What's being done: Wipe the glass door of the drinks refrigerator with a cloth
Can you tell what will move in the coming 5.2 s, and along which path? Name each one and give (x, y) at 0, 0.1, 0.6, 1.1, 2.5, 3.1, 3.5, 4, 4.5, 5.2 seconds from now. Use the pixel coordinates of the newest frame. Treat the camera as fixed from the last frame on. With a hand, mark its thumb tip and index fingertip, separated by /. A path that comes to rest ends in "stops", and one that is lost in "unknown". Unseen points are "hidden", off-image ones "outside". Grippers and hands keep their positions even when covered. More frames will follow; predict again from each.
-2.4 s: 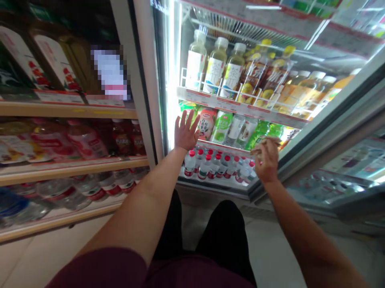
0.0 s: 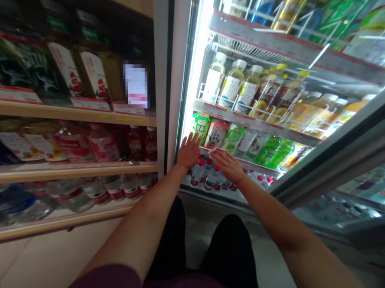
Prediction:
small brownish wiping cloth: (219, 154) (221, 144) (222, 138) (237, 142) (263, 169) (277, 177) (287, 177) (310, 167) (292, 148) (281, 122)
left hand: (199, 147)/(202, 136) (199, 148)/(201, 137) (200, 149)/(201, 138) (200, 148)/(200, 136) (219, 149)/(223, 138) (223, 146)/(228, 136) stops
right hand: (218, 163)/(208, 157) (221, 153)/(212, 145) (218, 148)/(211, 140) (231, 154)/(226, 145) (258, 173)/(250, 166) (272, 177)/(265, 174) (280, 176)/(275, 172) (301, 165)/(302, 158) (280, 153)/(278, 144) (270, 132)/(266, 120)

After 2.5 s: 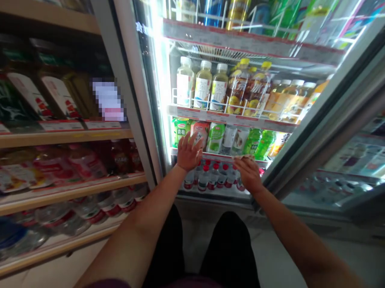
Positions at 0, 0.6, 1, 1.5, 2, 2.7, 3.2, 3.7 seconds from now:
small brownish wiping cloth: (245, 163) (260, 169) (270, 168) (287, 154) (265, 139) (247, 116) (232, 95) hidden
left hand: (200, 150)/(202, 139) (204, 147)/(207, 136) (204, 147)/(207, 136) (205, 148)/(208, 136) (204, 148)/(209, 136) (202, 146)/(207, 135) (187, 115)/(188, 97) (188, 115)/(188, 97)
right hand: (242, 168)/(233, 162) (256, 170)/(249, 167) (263, 167)/(259, 164) (279, 154)/(280, 147) (256, 145)/(253, 137) (241, 127)/(233, 116) (226, 111)/(220, 95) unknown

